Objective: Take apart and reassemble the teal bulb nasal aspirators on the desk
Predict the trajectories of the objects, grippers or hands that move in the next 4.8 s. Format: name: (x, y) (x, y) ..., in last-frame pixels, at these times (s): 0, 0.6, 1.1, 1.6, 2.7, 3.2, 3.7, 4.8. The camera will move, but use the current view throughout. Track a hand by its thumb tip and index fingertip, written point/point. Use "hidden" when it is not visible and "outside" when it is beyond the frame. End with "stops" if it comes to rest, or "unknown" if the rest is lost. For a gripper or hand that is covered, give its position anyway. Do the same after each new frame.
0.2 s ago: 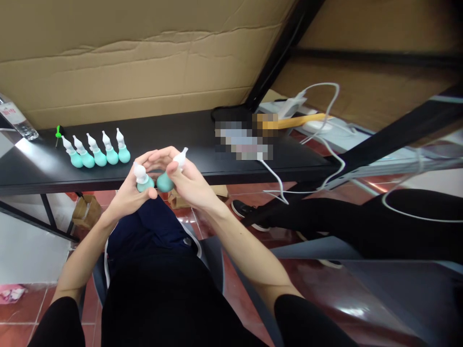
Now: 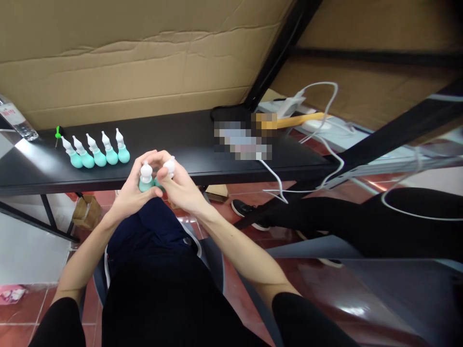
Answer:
teal aspirator bulb: (145, 184) (149, 188) (143, 183) (137, 186) (138, 189) (136, 186) (136, 184) (136, 189)
teal aspirator bulb: (160, 181) (160, 189) (150, 179) hidden hidden hidden hidden hidden
white aspirator tip: (146, 171) (154, 182) (157, 181) (147, 183) (155, 182) (152, 181) (159, 180) (181, 149)
white aspirator tip: (170, 166) (165, 178) (164, 174) (162, 174) (166, 179) (165, 176) (166, 184) (187, 153)
left hand: (168, 194)/(158, 153) (175, 194)/(160, 184) (149, 187)/(146, 184) (147, 184)/(135, 189) (157, 193)/(144, 197) (152, 190)/(144, 193) (140, 186)/(141, 188) (138, 190)/(145, 189)
right hand: (158, 172)/(140, 168) (180, 171)/(154, 150) (172, 164)/(146, 169) (153, 179)/(150, 178) (155, 180)/(157, 183) (160, 176)/(156, 171) (151, 182)/(146, 181) (183, 147)/(176, 148)

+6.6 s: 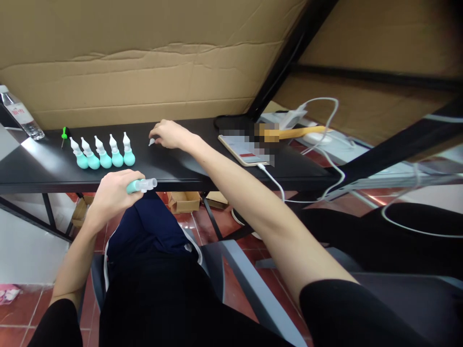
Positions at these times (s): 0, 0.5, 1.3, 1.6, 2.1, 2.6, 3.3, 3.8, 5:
white aspirator tip: (169, 146) (168, 147) (168, 147) (164, 149) (165, 146) (164, 146) (163, 138) stops
right hand: (157, 142)/(150, 141) (156, 139)/(151, 137) (158, 144)/(159, 145) (160, 147)/(162, 150) (165, 148)/(160, 149) (166, 148)/(159, 149) (163, 139)/(156, 139) (167, 139)/(156, 132) (157, 141)/(152, 138)

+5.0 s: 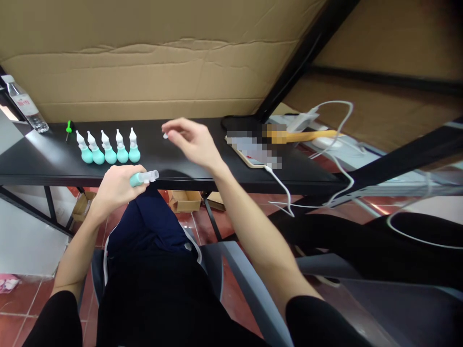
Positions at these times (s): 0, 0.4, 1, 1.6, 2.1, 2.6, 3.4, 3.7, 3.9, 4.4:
teal aspirator bulb: hidden (151, 192) (161, 203) (166, 235) (153, 219) (150, 216) (150, 214) (148, 210) (148, 208) (147, 206)
teal aspirator bulb: hidden hidden hidden (178, 240) (168, 222) (165, 219) (164, 217) (163, 213) (163, 211) (162, 208)
pair of clear aspirator collars: hidden (162, 189) (169, 195) (166, 200) (184, 133) (181, 133) stops
right hand: (164, 137)/(158, 134) (154, 198)/(155, 190) (168, 173)/(172, 197) (158, 168)/(163, 196) (182, 118)/(184, 129) (172, 123)/(177, 128) (173, 119)/(179, 121) (176, 117)/(181, 121) stops

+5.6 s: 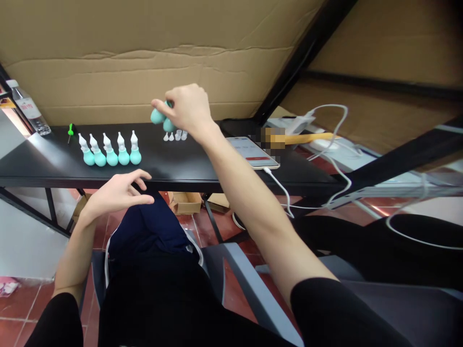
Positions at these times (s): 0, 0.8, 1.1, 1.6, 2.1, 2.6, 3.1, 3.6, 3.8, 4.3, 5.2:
teal aspirator bulb: (158, 116) (145, 135) stops
teal aspirator bulb: (169, 124) (155, 137) (156, 137) (156, 135) stops
pair of teal aspirator bulbs: (130, 157) (130, 157) (130, 157) (130, 157) (131, 155) (135, 149) (163, 187) (150, 187) (147, 188) (144, 190) (135, 183)
pair of white aspirator tips: (127, 139) (127, 139) (127, 139) (127, 139) (132, 136) (156, 155) (186, 181) (179, 179) (176, 181) (180, 185) (194, 161)
pair of clear aspirator collars: (128, 147) (128, 147) (128, 147) (128, 147) (131, 143) (139, 138) (179, 183) (170, 181) (166, 184) (167, 195) (159, 182)
left hand: (156, 200)/(150, 182) (156, 212)/(151, 196) (156, 211)/(150, 194) (150, 202)/(145, 190) (147, 189)/(140, 184) (141, 175)/(133, 168) (184, 202)/(172, 185) (168, 194)/(158, 192) (165, 196)/(156, 195) (164, 207)/(160, 197) (155, 196)/(147, 187)
right hand: (147, 103)/(159, 117) (137, 127)/(147, 128) (139, 123)/(148, 126) (121, 117)/(118, 123) (118, 140)/(119, 141) (129, 124)/(136, 136) (188, 168)/(176, 177) (180, 166)/(182, 185) (178, 167)/(181, 186) (182, 162)/(177, 187) (192, 156)/(198, 162)

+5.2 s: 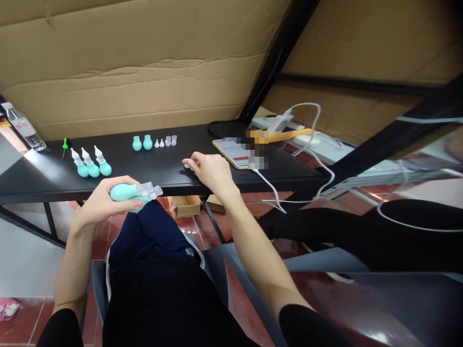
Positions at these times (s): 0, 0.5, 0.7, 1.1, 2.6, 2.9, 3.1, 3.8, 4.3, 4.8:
pair of teal aspirator bulbs: (127, 194) (125, 194) (126, 195) (121, 194) (115, 191) (116, 193) (117, 194) (141, 205) (146, 214) (148, 209)
pair of white aspirator tips: (187, 166) (189, 164) (188, 164) (182, 153) (176, 147) stops
pair of clear aspirator collars: (150, 191) (148, 190) (150, 190) (146, 189) (140, 185) (142, 186) (142, 187) (154, 197) (164, 204) (172, 173)
left hand: (147, 205)/(140, 196) (146, 204)/(140, 195) (145, 204)/(139, 196) (143, 204)/(137, 196) (139, 202)/(132, 192) (140, 202)/(132, 193) (139, 202)/(132, 194) (163, 217)/(151, 212) (166, 221)/(152, 220) (164, 223)/(161, 214)
right hand: (184, 161)/(191, 167) (184, 167)/(188, 168) (186, 166)/(187, 168) (183, 154)/(182, 154) unknown

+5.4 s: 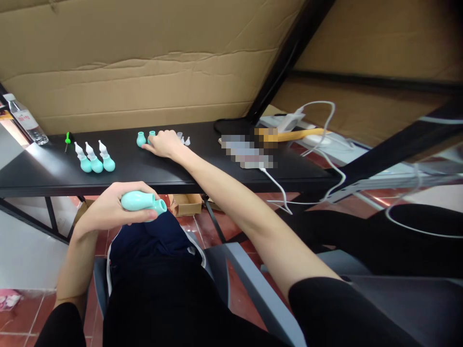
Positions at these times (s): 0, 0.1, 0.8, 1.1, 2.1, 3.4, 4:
right hand: (143, 145)/(152, 142) (142, 147)/(152, 144) (146, 146)/(155, 144) (162, 135)/(169, 137) (156, 144)/(165, 144) (156, 141)/(168, 137) (165, 149)/(167, 140)

